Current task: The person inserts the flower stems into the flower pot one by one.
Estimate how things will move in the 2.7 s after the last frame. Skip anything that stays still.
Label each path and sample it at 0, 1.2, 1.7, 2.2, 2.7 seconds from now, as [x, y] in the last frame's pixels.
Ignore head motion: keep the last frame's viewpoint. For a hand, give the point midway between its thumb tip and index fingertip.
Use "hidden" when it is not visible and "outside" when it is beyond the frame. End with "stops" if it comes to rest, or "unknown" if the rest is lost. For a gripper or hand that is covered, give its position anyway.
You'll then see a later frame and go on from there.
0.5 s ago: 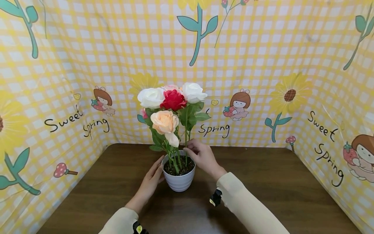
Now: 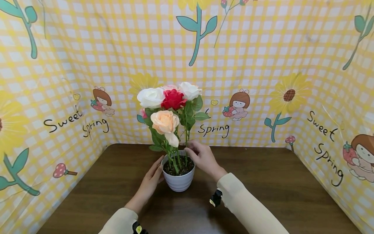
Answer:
white rose with leafy stem: [189, 92] [195, 93] [196, 93] [212, 96] [212, 96]
right hand: [179, 147] [178, 148] [182, 149] [195, 154] unknown

